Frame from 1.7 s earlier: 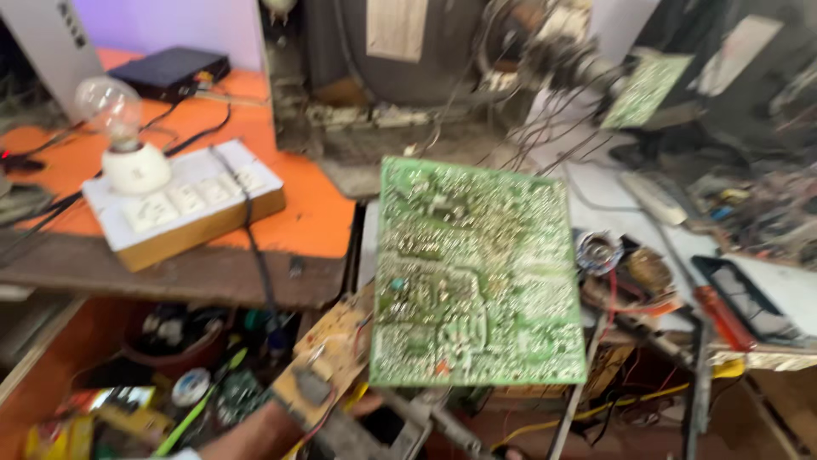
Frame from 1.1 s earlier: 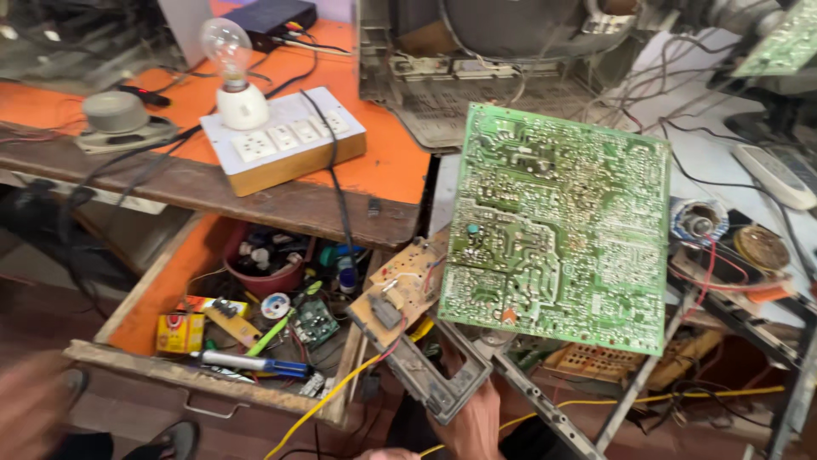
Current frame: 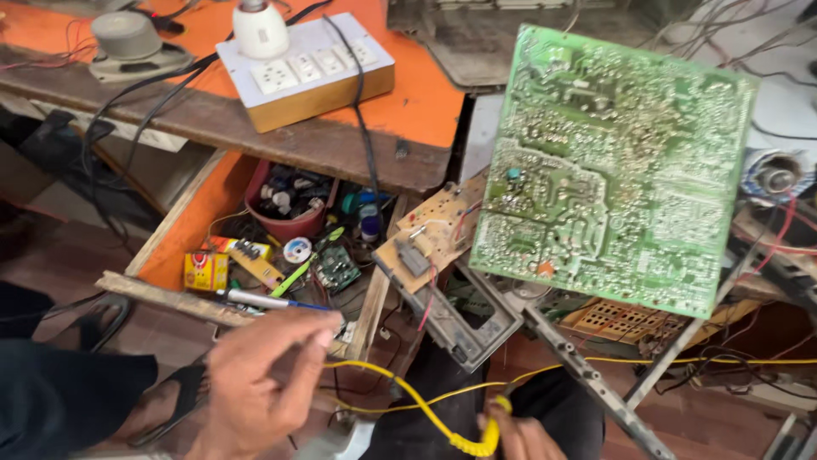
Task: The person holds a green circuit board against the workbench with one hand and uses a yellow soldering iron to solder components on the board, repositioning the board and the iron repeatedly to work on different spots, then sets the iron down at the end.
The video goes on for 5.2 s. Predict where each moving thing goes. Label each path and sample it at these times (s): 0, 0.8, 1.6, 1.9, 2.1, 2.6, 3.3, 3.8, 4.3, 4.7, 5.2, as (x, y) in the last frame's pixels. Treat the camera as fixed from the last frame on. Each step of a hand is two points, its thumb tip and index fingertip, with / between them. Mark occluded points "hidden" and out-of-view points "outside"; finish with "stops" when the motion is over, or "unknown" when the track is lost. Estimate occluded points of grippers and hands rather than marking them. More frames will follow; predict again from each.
green circuit board: (613, 171) (613, 171) (613, 171) (613, 171) (613, 171) (613, 171) (613, 171) (587, 166) (579, 160) (572, 159) (564, 157)
yellow soldering iron: (495, 415) outside outside outside outside outside (749, 393) (639, 272) (621, 250) (614, 229) (598, 224)
black power cord with plug: hidden (298, 393) outside outside outside (352, 339) (352, 339) (352, 339) hidden hidden hidden
left hand: (325, 333)/(329, 317) (307, 406)/(313, 389) outside outside outside outside (468, 200)/(495, 137) (478, 159)/(498, 135) (468, 151)/(493, 132) (459, 143)/(481, 129) (439, 143)/(473, 125)
right hand: (486, 410)/(495, 400) outside outside outside outside outside outside/(792, 397) (683, 285)/(668, 266) (665, 250)/(643, 242) (655, 227)/(625, 223) (614, 225)/(606, 219)

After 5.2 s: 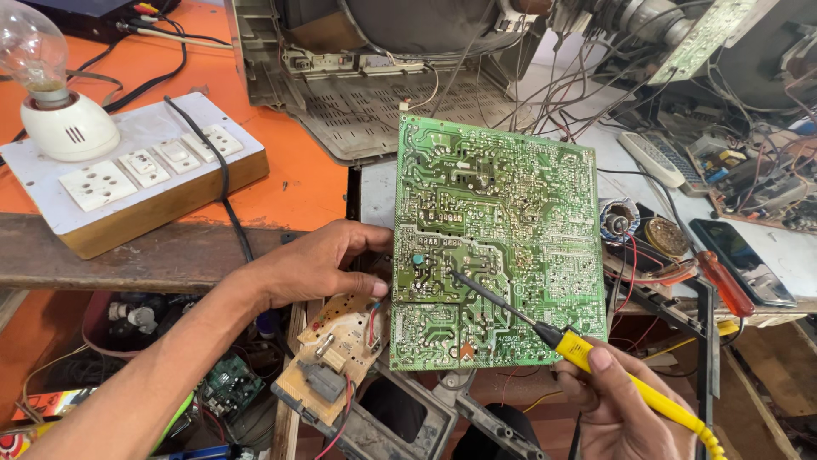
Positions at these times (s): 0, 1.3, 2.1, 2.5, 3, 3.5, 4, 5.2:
yellow soldering iron: (587, 355) (590, 328) (609, 318) (633, 324) (625, 311) (627, 324) (643, 337) (656, 315)
left hand: (387, 302)/(422, 261) (384, 294)/(418, 231) (392, 305)/(422, 239) (401, 307)/(430, 237) (398, 298)/(427, 232) (386, 368)/(408, 241) (405, 416)/(406, 230) (430, 331)/(424, 219)
right hand: (608, 360)/(592, 345) (595, 325)/(595, 309) (593, 322)/(592, 295) (620, 338)/(617, 308) (607, 318)/(602, 290) (607, 332)/(611, 301) (626, 334)/(629, 310) (647, 321)/(651, 301)

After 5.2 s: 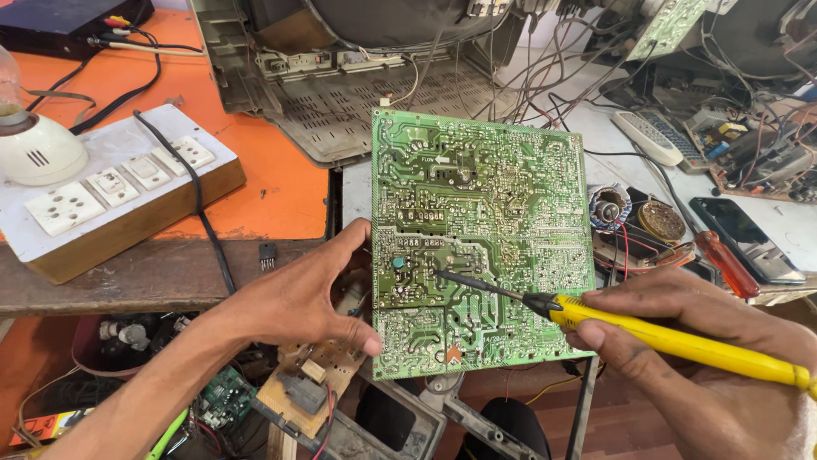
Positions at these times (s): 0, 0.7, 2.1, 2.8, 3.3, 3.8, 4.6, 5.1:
green circuit board: (481, 243) (470, 242) (450, 237) (451, 231) (449, 228) (447, 233) (439, 239) (430, 236)
yellow soldering iron: (609, 325) (599, 322) (587, 357) (592, 332) (565, 357) (567, 366) (561, 358) (538, 337)
left hand: (380, 353)/(379, 235) (376, 343)/(399, 244) (358, 339)/(392, 245) (364, 334)/(394, 249) (363, 329)/(396, 239) (359, 337)/(392, 246) (349, 342)/(385, 245) (341, 339)/(381, 239)
right hand: (599, 331)/(604, 309) (589, 325)/(588, 302) (580, 360)/(576, 336) (585, 333)/(586, 320) (557, 366)/(558, 343) (554, 371)/(555, 352) (553, 361)/(551, 342) (529, 348)/(528, 320)

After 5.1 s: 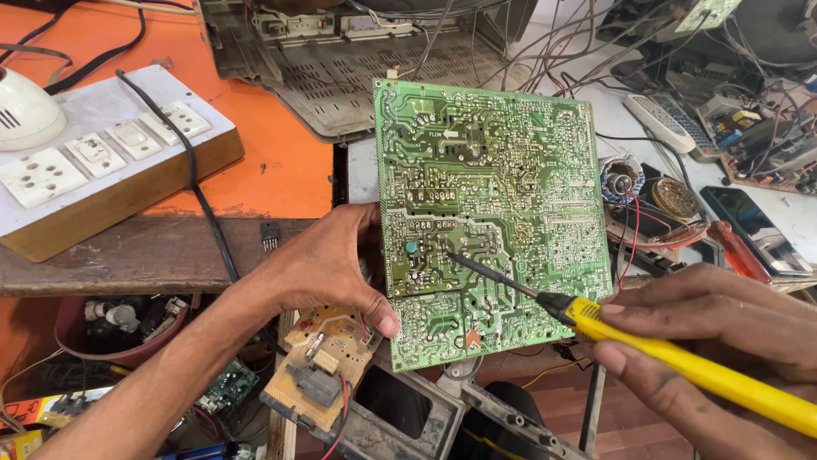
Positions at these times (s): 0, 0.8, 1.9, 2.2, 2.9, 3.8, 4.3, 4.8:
green circuit board: (492, 221) (493, 225) (492, 235) (491, 247) (503, 261) (555, 271) (552, 276) (558, 275)
yellow soldering iron: (625, 335) (629, 310) (637, 337) (652, 362) (684, 421) (779, 448) (780, 444) (793, 443)
left hand: (397, 334)/(429, 223) (400, 340)/(432, 221) (396, 355)/(431, 234) (393, 366)/(423, 247) (406, 386)/(417, 267) (449, 373)/(458, 276) (456, 376)/(462, 287) (460, 379)/(468, 272)
right hand: (612, 347)/(613, 316) (619, 324)/(621, 297) (613, 344)/(618, 322) (622, 369)/(624, 340) (650, 427)/(643, 387) (735, 451)/(724, 409) (737, 455)/(726, 415) (749, 451)/(743, 412)

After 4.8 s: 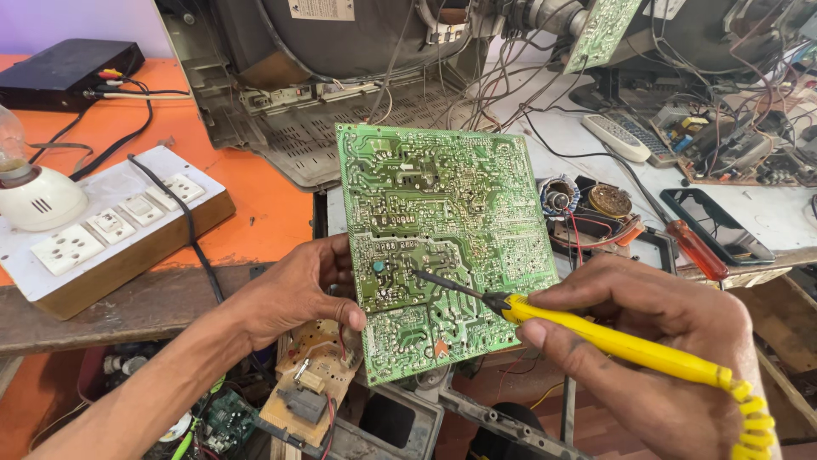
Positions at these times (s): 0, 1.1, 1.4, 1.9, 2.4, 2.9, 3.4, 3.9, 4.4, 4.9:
green circuit board: (446, 249) (435, 238) (433, 239) (433, 239) (433, 239) (430, 241) (423, 240) stops
yellow soldering iron: (564, 326) (558, 333) (558, 334) (557, 329) (546, 342) (548, 333) (533, 306) (518, 307) (509, 302) (510, 320)
left hand: (368, 326)/(389, 259) (354, 314)/(380, 257) (354, 313)/(378, 258) (353, 313)/(378, 256) (352, 312)/(380, 255) (352, 315)/(378, 258) (347, 314)/(377, 254) (346, 313)/(374, 257) (344, 315)/(373, 255) (337, 328)/(365, 247)
right hand: (541, 336)/(537, 313) (541, 334)/(534, 313) (543, 335)/(544, 316) (547, 335)/(546, 316) (530, 348)/(523, 324) (535, 336)/(528, 319) (524, 309)/(520, 295) (503, 313)/(497, 294) (494, 312)/(484, 292) (498, 318)/(498, 300)

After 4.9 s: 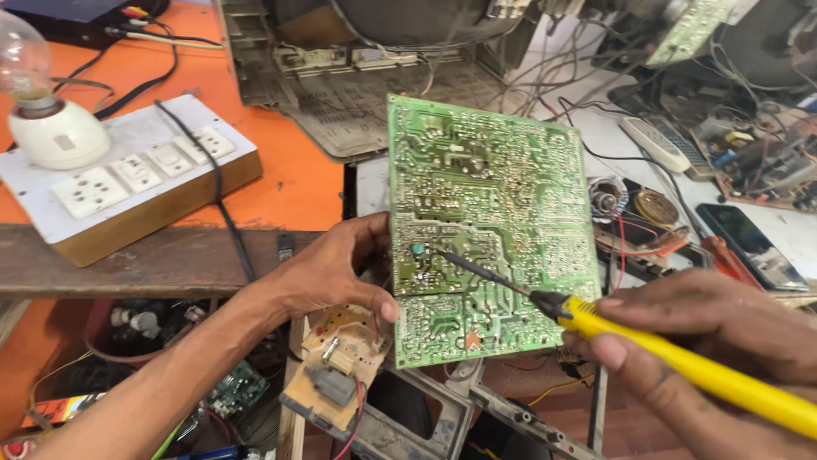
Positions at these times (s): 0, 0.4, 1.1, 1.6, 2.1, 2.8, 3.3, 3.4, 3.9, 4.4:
green circuit board: (493, 233) (489, 228) (450, 231) (437, 232) (438, 236) (428, 240) (413, 238) (411, 232) (397, 222) (406, 223)
yellow soldering iron: (619, 339) (574, 345) (505, 333) (502, 325) (507, 258) (497, 250) (511, 242) (510, 235) (478, 226) (487, 236)
left hand: (398, 319)/(424, 234) (391, 374)/(381, 224) (359, 397)/(346, 230) (348, 389)/(340, 229) (346, 388)/(338, 235) (340, 388)/(332, 234) (330, 382)/(326, 225) (328, 372)/(328, 217) (321, 352)/(325, 209) (329, 356)/(320, 212)
right hand: (602, 334)/(603, 315) (549, 335)/(555, 315) (489, 328)/(487, 316) (481, 324)/(478, 306) (485, 273)/(481, 251) (473, 260)/(472, 241) (504, 248)/(491, 228) (501, 240)/(490, 223) (472, 237)/(467, 218) (481, 244)/(473, 225)

